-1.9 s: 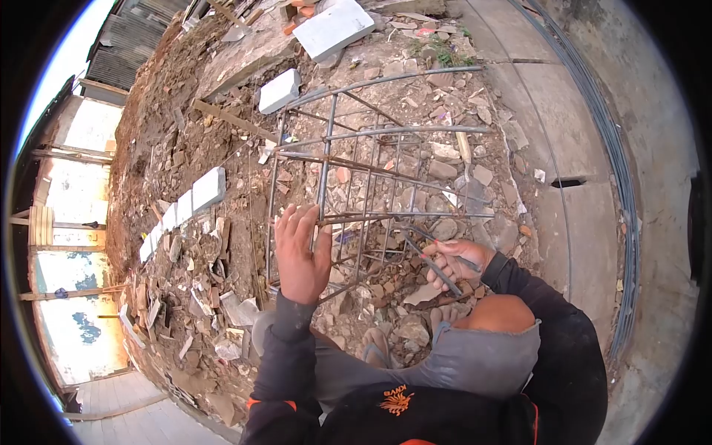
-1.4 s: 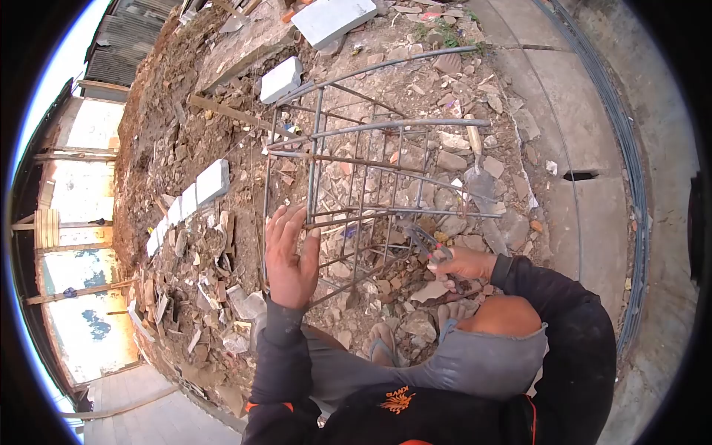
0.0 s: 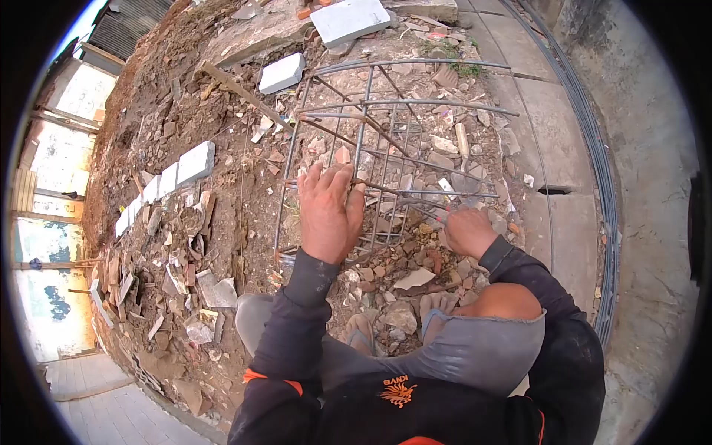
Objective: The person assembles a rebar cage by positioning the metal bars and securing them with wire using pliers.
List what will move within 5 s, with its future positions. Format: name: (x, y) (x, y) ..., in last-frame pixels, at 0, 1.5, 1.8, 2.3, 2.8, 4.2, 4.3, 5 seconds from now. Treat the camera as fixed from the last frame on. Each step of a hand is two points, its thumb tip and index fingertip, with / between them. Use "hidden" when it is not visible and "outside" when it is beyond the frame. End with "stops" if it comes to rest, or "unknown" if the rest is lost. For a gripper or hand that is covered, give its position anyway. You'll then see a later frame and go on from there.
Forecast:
rebar cage: (367, 156) (347, 149) (335, 153) (350, 155) (357, 160) (369, 156) (370, 154) (393, 153)
metal pliers: (428, 211) (414, 209) (443, 217) (423, 218) (414, 221) (413, 266) (410, 264) (512, 260)
left hand: (356, 188)/(350, 167) (305, 198)/(305, 165) (286, 192)/(287, 163) (310, 193)/(312, 164) (320, 199)/(323, 166) (333, 200)/(334, 168) (333, 205)/(335, 171) (332, 197)/(346, 170)
right hand: (453, 236)/(457, 226) (427, 217)/(429, 210) (458, 223)/(463, 219) (434, 231)/(438, 230) (426, 236)/(432, 234) (435, 283)/(432, 264) (435, 282)/(430, 265) (509, 276)/(513, 269)

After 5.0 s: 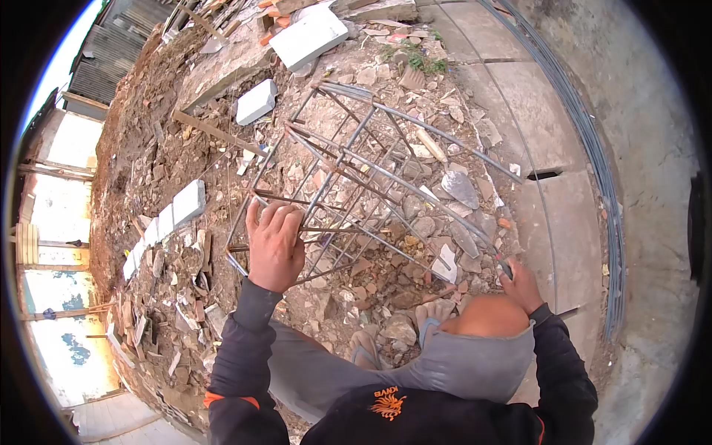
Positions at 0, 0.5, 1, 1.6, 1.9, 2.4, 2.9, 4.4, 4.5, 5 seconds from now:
rebar cage: (345, 184) (345, 196) (346, 191) (346, 186) (361, 185) (345, 180) (342, 180) (349, 187) stops
metal pliers: (500, 261) (440, 193) (433, 202) (426, 212) (418, 222) (417, 223) (416, 245) (405, 238) stops
left hand: (294, 237)/(300, 211) (300, 245)/(310, 222) (305, 239)/(316, 214) (304, 238)/(316, 214) (322, 245)/(339, 220) (298, 225)/(314, 199) (288, 222)/(303, 198) (295, 224)/(312, 200) stops
right hand: (499, 279)/(502, 270) (468, 212)/(463, 207) (438, 214)/(440, 209) (454, 221)/(450, 208) (441, 239)/(445, 222) (433, 233)/(439, 218) (421, 251)/(419, 236) (410, 249)/(403, 236) (408, 248)/(404, 235) (412, 241)/(398, 234)

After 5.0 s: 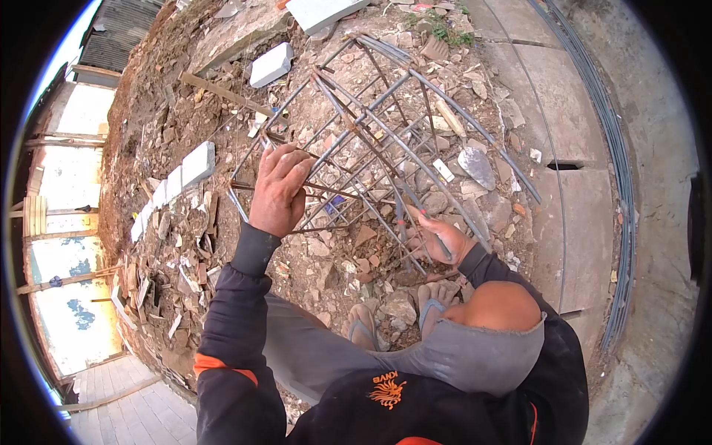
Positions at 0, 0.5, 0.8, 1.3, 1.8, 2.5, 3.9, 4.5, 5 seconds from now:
metal pliers: (409, 211) (420, 206) (420, 197) (429, 170) (417, 190) (427, 186) hidden hidden hidden
right hand: (422, 216)/(407, 207) (420, 218)/(415, 210) (431, 218)/(434, 200) (456, 176)/(446, 161) (434, 209)/(433, 200) (445, 208)/(448, 198) (406, 179)/(402, 166) (409, 225)/(400, 226) (410, 225)/(397, 215)

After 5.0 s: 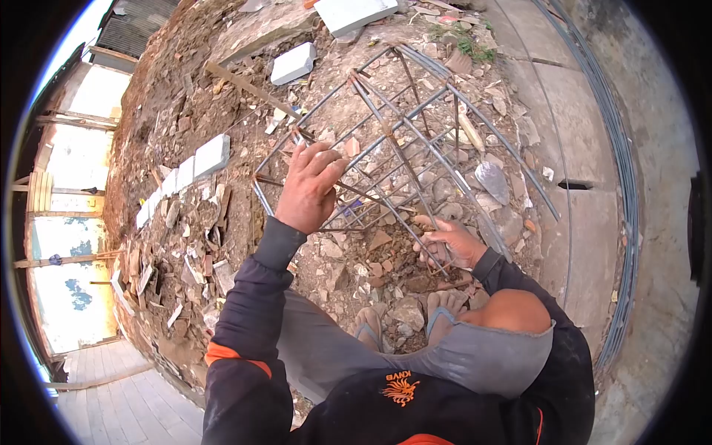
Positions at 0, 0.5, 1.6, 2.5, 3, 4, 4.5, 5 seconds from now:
rebar cage: (380, 150) (386, 147) (382, 143) (402, 152) (400, 156) (403, 159) (408, 160) (404, 155)
bent rebar piece: (434, 231) (411, 230) (419, 201) (519, 260) (531, 252) (531, 242) (528, 244) (524, 248)
left hand: (327, 185)/(349, 160) (328, 186)/(350, 162) (330, 184)/(350, 162) (327, 187)/(346, 165) (343, 201)/(360, 155) (495, 229)/(538, 188) (497, 218)/(538, 188) (495, 216)/(537, 186)
right hand: (430, 232)/(417, 222) (401, 227)/(400, 237) (425, 207)/(429, 208) (522, 257)/(507, 255) (525, 235)/(512, 225) (523, 229)/(505, 221) (512, 242)/(494, 233) (516, 242)/(499, 233)

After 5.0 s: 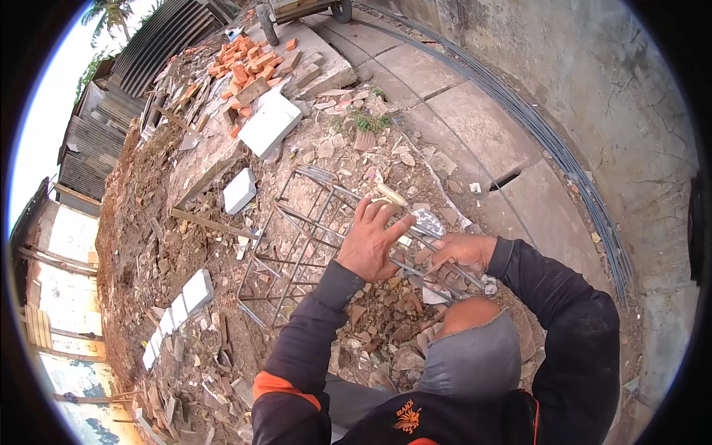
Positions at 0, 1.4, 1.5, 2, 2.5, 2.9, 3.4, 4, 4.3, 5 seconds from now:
rebar cage: (317, 245) (311, 247) (306, 249) (285, 251) (305, 249) (304, 249) (293, 231) (290, 235) (285, 224) (317, 220)
bent rebar piece: (443, 261) (413, 236) (409, 237) (394, 243) (382, 254) (384, 255) (371, 269) (458, 248) (487, 261) (457, 273)
left hand: (397, 253)/(413, 217) (341, 263)/(307, 231) (312, 262)/(280, 242) (289, 241)/(282, 235) (307, 230)/(303, 225) (307, 229)/(303, 229) (297, 211)/(290, 206) (286, 203)/(284, 206) (266, 180)/(268, 185) (316, 228)/(312, 223)
right hand: (432, 261)/(419, 262) (418, 243)/(415, 249) (417, 245)/(413, 250) (406, 242)/(400, 253) (379, 257)/(382, 261) (381, 261)/(378, 275) (373, 291)/(373, 299) (464, 273)/(467, 276) (518, 304)/(520, 289) (490, 300)/(496, 296)

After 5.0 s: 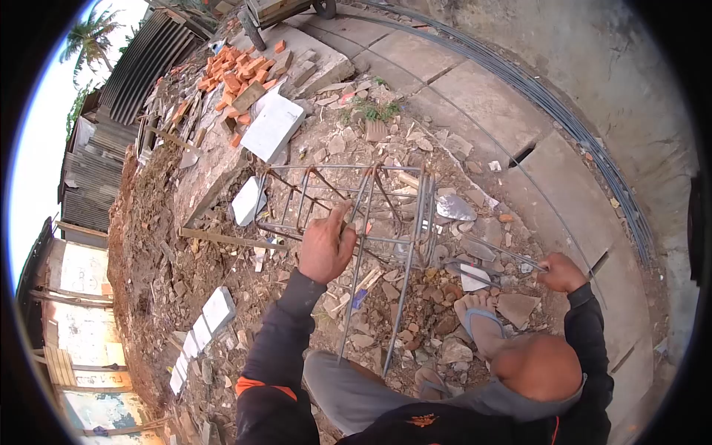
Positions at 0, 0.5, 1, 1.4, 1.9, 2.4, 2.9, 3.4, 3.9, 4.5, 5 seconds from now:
rebar cage: (356, 217) (356, 192) (367, 215) (377, 202) (385, 198) (409, 201) (409, 201) (409, 201) (409, 201) (447, 185) (436, 188)
metal pliers: (465, 273) (465, 273) (465, 273) (465, 273) (465, 273) (465, 273) (465, 273) (467, 269) (503, 290) (530, 172) (475, 248)
bent rebar piece: (501, 255) (502, 240) (498, 222) (480, 199) (475, 198) (544, 273) (472, 306) (441, 296) (462, 273) (458, 292) (433, 310)
left hand: (358, 226)/(351, 221) (323, 164)/(310, 174) (340, 220)/(334, 217) (369, 217)/(357, 188) (376, 215)/(363, 185) (542, 336)/(568, 275) (452, 331)/(448, 331) (433, 318)/(433, 328) (448, 304)/(446, 310) (443, 321)/(435, 327) (411, 342)/(404, 349)
right hand: (538, 278)/(542, 273) (540, 271)/(544, 268) (533, 263)/(537, 259) (515, 249)/(519, 246) (509, 247)/(513, 245) (577, 294)/(572, 280) (500, 306)/(491, 287) (481, 288)/(480, 276) (502, 299)/(508, 302) (523, 185)/(515, 186) (471, 259)/(470, 260)

